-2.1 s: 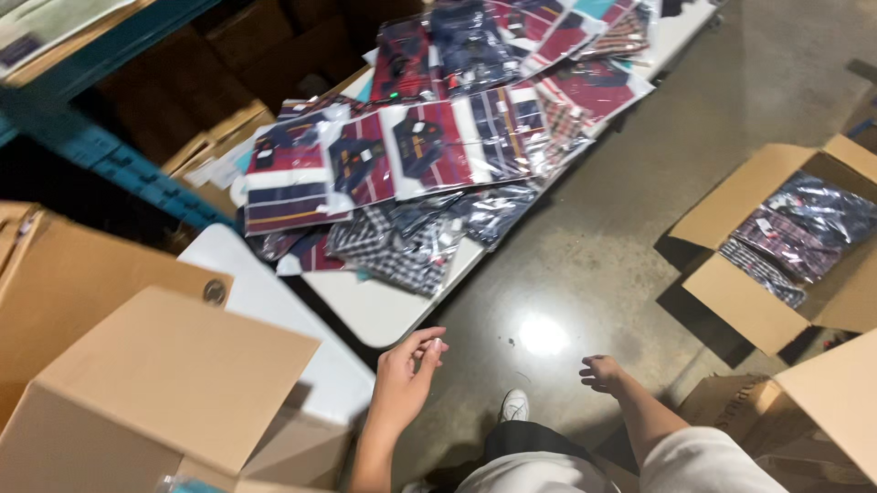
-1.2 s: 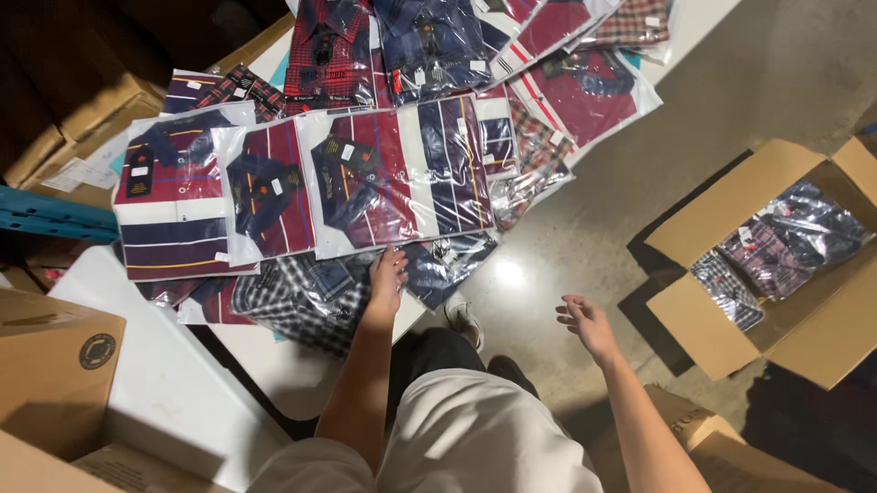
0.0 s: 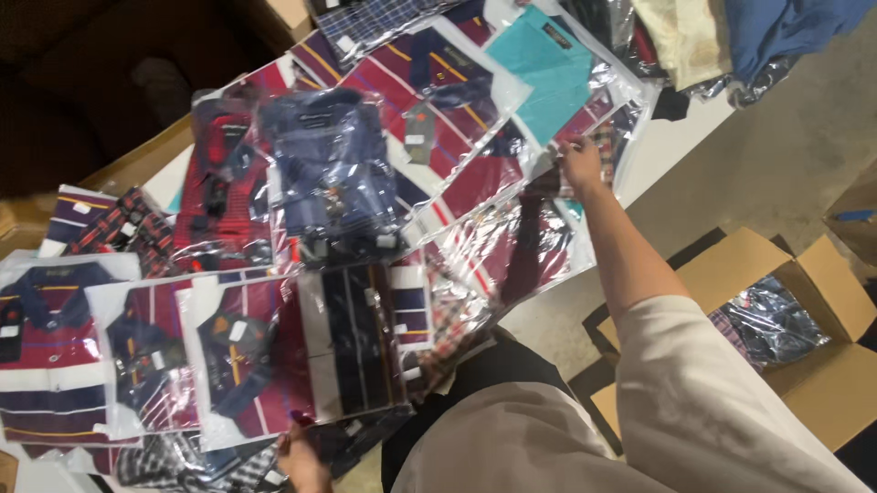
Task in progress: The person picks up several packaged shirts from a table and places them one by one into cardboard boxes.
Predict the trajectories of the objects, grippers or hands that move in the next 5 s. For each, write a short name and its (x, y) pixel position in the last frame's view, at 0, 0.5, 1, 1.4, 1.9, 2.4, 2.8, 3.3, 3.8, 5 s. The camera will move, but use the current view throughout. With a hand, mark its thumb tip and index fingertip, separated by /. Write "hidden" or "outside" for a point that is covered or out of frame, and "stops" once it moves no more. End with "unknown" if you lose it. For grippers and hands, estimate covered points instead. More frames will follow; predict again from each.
teal polo shirt in plastic bag: (543, 71) (541, 69) outside (394, 251) outside outside outside outside outside outside
left hand: (291, 418)/(287, 430) (362, 361)/(372, 360) (396, 339)/(403, 330) (339, 421)/(300, 392) outside outside outside outside outside outside
right hand: (563, 140)/(563, 139) (543, 106)/(548, 108) (644, 26)/(652, 42) (486, 215)/(454, 172) outside outside outside outside outside outside

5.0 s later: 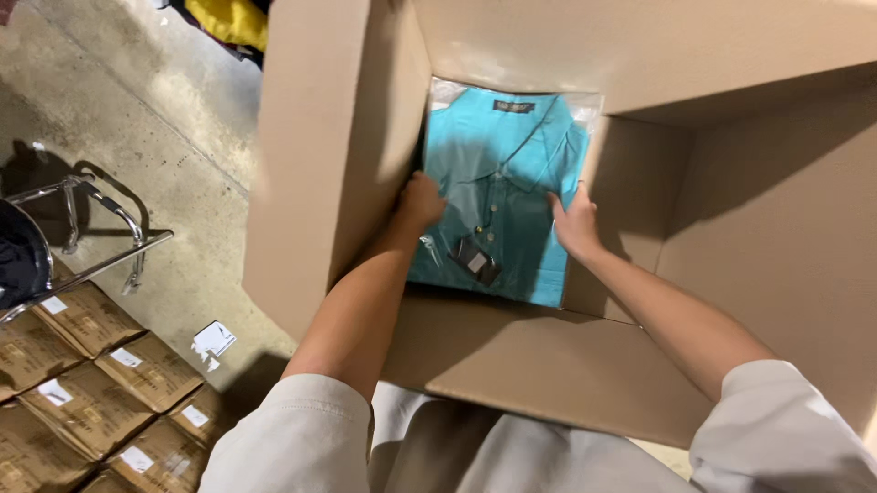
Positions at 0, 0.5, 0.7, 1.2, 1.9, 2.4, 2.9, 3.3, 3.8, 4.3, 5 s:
left hand: (446, 200)/(419, 183) (427, 203)/(403, 192) (445, 232)/(427, 184) (472, 240)/(445, 171) (560, 209)/(553, 196) (571, 424)/(584, 366) (623, 443)/(662, 426) outside (809, 354)/(790, 330) (827, 332)/(789, 324) outside
right hand: (554, 193)/(574, 187) (548, 190)/(559, 194) (531, 204)/(559, 216) (538, 216)/(557, 209) (561, 222)/(588, 239) (730, 439)/(737, 398) outside outside outside/(865, 473) outside outside

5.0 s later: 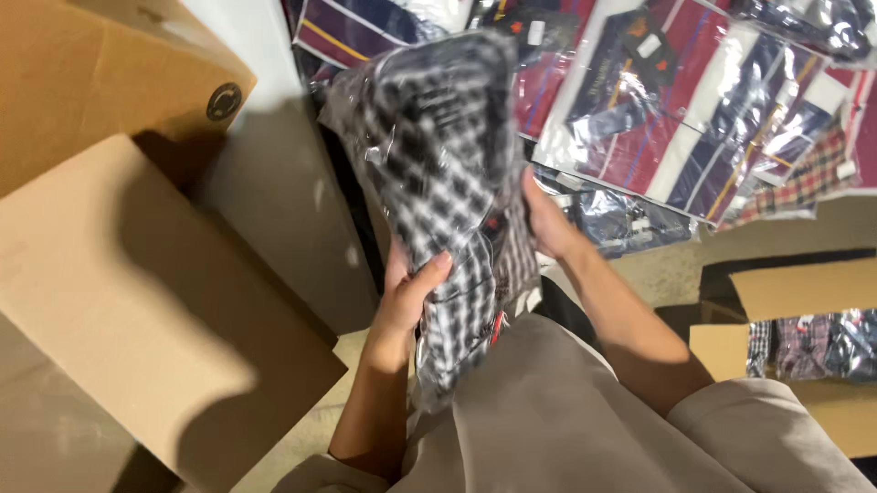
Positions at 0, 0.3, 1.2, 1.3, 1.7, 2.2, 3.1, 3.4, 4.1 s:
black-and-white plaid shirt in plastic bag: (441, 205) (598, 151) outside outside outside outside outside outside (787, 353)
left hand: (449, 254)/(422, 204) (540, 189)/(506, 160) outside outside outside outside outside outside (828, 349)/(819, 344)
right hand: (522, 161)/(486, 177) (634, 194)/(640, 192) outside outside outside outside outside outside (758, 341)/(749, 341)

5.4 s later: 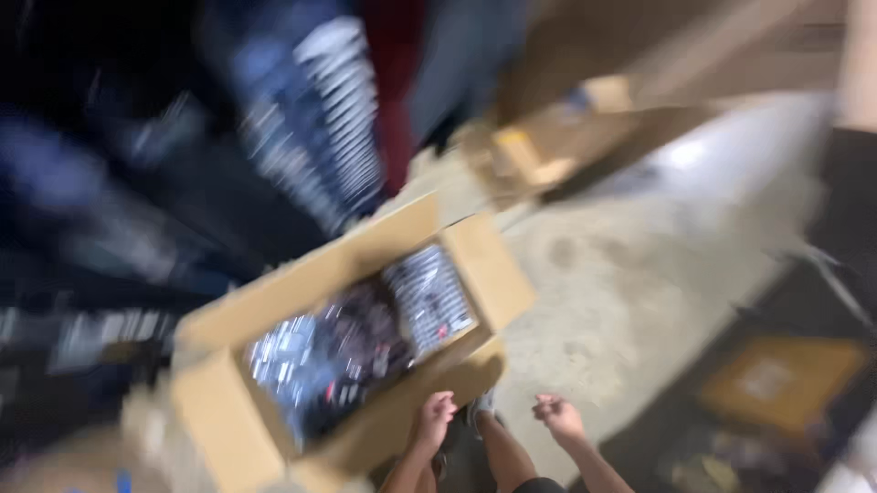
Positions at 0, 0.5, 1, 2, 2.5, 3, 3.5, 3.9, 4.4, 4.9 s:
red-and-beige plaid shirt in plastic bag: (363, 336) (363, 336) (363, 336) outside outside outside (421, 450) (366, 344) (352, 318) (358, 326)
left hand: (450, 398)/(453, 389) (536, 437)/(530, 428) outside outside outside outside (385, 446)/(379, 455) (342, 378)/(345, 387) (336, 350)/(336, 346) (346, 365)/(332, 360)
right hand: (539, 401)/(534, 397) outside outside outside outside outside (486, 422)/(479, 400) (423, 338)/(415, 329) (391, 311)/(382, 306) (404, 326)/(404, 314)

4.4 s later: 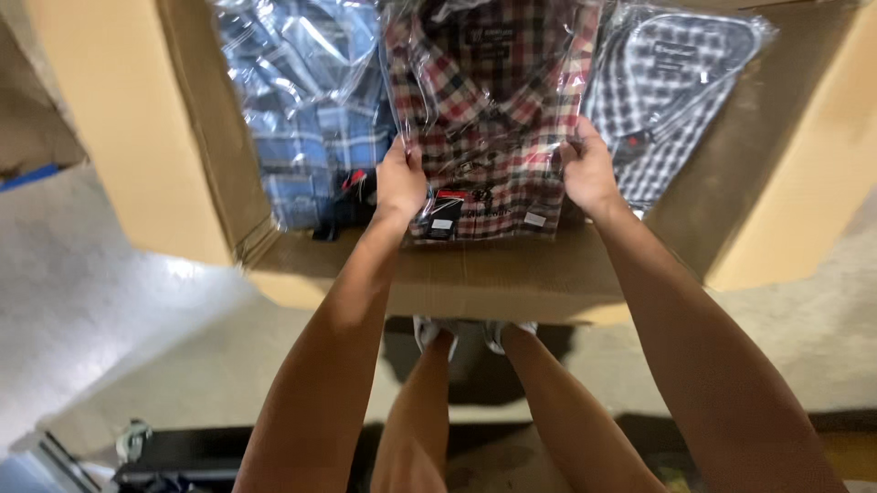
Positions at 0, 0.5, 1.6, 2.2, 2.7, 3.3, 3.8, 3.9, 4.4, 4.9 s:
red-and-beige plaid shirt in plastic bag: (486, 112) (481, 131) (485, 160) stops
left hand: (415, 150)/(418, 140) (414, 180)/(395, 154) outside outside outside outside outside outside unknown
right hand: (558, 144)/(549, 121) (553, 182)/(562, 156) outside outside outside outside outside outside outside outside

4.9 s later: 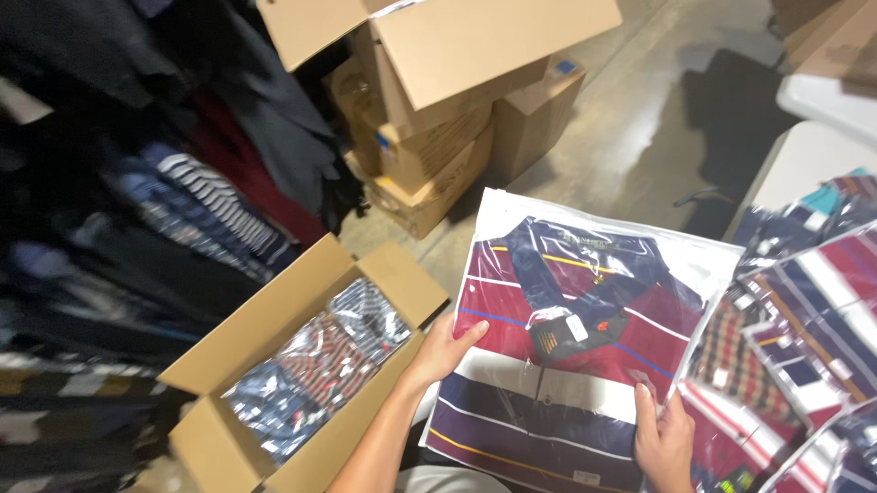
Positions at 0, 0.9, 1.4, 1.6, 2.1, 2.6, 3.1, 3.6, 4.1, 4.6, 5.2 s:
burgundy striped polo shirt in plastic bag: (569, 349) (631, 83) (628, 13) (595, 12) outside (416, 25) (413, 61) (420, 35) (420, 35) hidden hidden
left hand: (485, 322)/(488, 323) (562, 70)/(550, 81) (566, 20)/(551, 25) (531, 34)/(523, 40) outside (381, 53)/(361, 53) (403, 73)/(396, 75) (420, 31)/(412, 44) outside (795, 104)/(790, 118) (812, 258)/(799, 264)
right hand: (643, 393)/(648, 404) (694, 123)/(699, 122) (683, 41)/(682, 38) (647, 21)/(643, 23) outside (444, 11)/(441, 9) (449, 66)/(459, 63) (468, 17)/(468, 13) outside (742, 264)/(734, 275) (819, 395)/(831, 411)

